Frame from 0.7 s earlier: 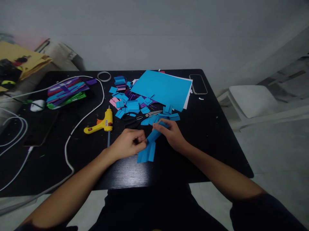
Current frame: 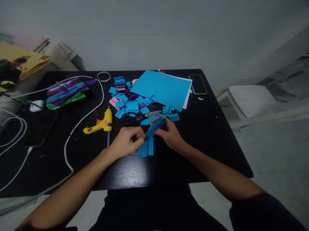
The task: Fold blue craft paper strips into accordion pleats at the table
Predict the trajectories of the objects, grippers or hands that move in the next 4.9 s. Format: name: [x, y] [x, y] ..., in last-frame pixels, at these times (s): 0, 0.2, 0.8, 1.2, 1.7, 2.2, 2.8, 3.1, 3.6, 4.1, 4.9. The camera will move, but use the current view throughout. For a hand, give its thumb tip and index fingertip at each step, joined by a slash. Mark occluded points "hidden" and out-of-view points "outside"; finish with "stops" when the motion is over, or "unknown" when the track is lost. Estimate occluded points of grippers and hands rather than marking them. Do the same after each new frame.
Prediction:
creased blue paper strip: [149, 136] [148, 135] [147, 133] [146, 130] [146, 131] [144, 129] [145, 130] [145, 131] [146, 133] stops
left hand: [144, 136]/[142, 140] [145, 135]/[146, 136] [147, 133]/[144, 136] [145, 130]/[143, 126] [145, 132]/[142, 121] [141, 130]/[140, 122] [143, 129]/[142, 123] [144, 131]/[145, 127] [146, 132]/[147, 131] [146, 134]/[149, 133] [145, 133]/[148, 130]
right hand: [154, 131]/[153, 124] [153, 132]/[152, 124] [151, 134]/[151, 121] [149, 131]/[147, 128] [147, 133]/[147, 130] [148, 132]/[147, 129] [148, 132]/[147, 129] [147, 133]/[148, 129] [146, 135]/[148, 130] stops

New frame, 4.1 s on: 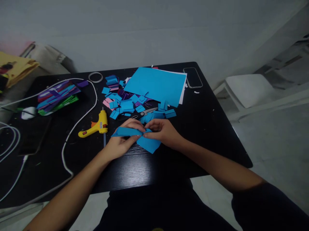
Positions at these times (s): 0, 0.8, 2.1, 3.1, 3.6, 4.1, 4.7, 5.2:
right hand: [142, 137]/[144, 130] [144, 135]/[144, 129] [143, 130]/[143, 133] [145, 130]/[143, 133] [143, 132]/[143, 135] stops

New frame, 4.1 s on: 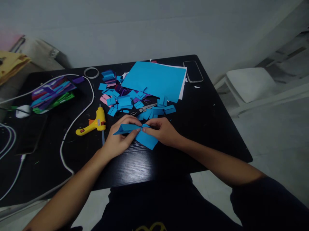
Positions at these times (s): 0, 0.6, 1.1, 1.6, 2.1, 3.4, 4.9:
left hand: [139, 128]/[141, 126] [138, 128]/[140, 125] [139, 128]/[140, 125] [141, 128]/[140, 123] [142, 128]/[141, 123] [141, 126]/[139, 120] [146, 131]/[145, 122]
right hand: [142, 130]/[142, 132] [142, 130]/[142, 132] [141, 131]/[141, 132] [142, 129]/[144, 132] [143, 129]/[147, 132] [143, 128]/[146, 132] [146, 124]/[148, 113]

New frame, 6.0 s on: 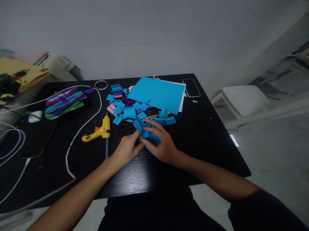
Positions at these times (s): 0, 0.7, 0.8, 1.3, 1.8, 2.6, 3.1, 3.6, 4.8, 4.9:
left hand: [144, 141]/[145, 138] [146, 140]/[147, 132] [145, 139]/[146, 130] [143, 137]/[144, 131] [142, 134]/[142, 130] [142, 134]/[139, 132] [142, 136]/[141, 130] [143, 137]/[142, 132] [144, 136]/[142, 136] [144, 136]/[142, 138]
right hand: [145, 139]/[142, 130] [148, 136]/[147, 136] [148, 136]/[147, 136] [147, 136]/[146, 136] [147, 137]/[144, 136] [148, 138]/[144, 135] [147, 134]/[146, 130] [145, 135]/[145, 133] [144, 136]/[150, 129] [144, 137]/[151, 128]

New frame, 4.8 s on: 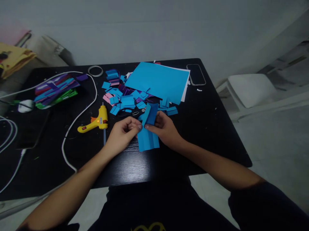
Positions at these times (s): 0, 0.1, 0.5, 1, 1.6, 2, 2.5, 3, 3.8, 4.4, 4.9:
left hand: [143, 127]/[141, 127] [144, 127]/[141, 129] [142, 126]/[140, 129] [142, 126]/[141, 129] [142, 125]/[140, 128] [144, 126]/[141, 121] [144, 127]/[139, 124] [144, 130]/[140, 125] [142, 129]/[142, 122] [141, 125]/[140, 118] [135, 127]/[139, 121]
right hand: [144, 127]/[149, 120] [144, 128]/[151, 119] [147, 128]/[147, 125] [147, 128]/[144, 129] [146, 129]/[142, 128] [147, 128]/[141, 125] [144, 128]/[149, 114] [143, 127]/[145, 122] [145, 127]/[145, 121] [146, 126]/[147, 121] [151, 124]/[145, 119]

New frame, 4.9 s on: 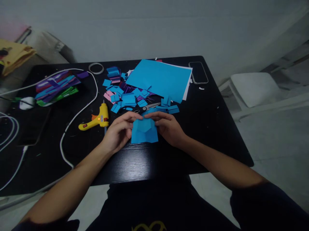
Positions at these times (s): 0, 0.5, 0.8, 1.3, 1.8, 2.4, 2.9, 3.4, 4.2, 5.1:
left hand: [136, 125]/[140, 120] [144, 125]/[141, 116] [144, 124]/[142, 119] [142, 123]/[142, 122] [143, 125]/[144, 123] [142, 123]/[143, 122] [141, 124]/[142, 124] [142, 124]/[143, 125] [143, 123]/[142, 123] [140, 121]/[140, 122]
right hand: [152, 122]/[146, 118] [146, 123]/[147, 116] [146, 123]/[146, 121] [146, 124]/[145, 122] [146, 124]/[145, 124] [146, 124]/[146, 123] [145, 124]/[145, 123] [145, 124]/[145, 125] [148, 121]/[148, 122] [147, 121]/[150, 122]

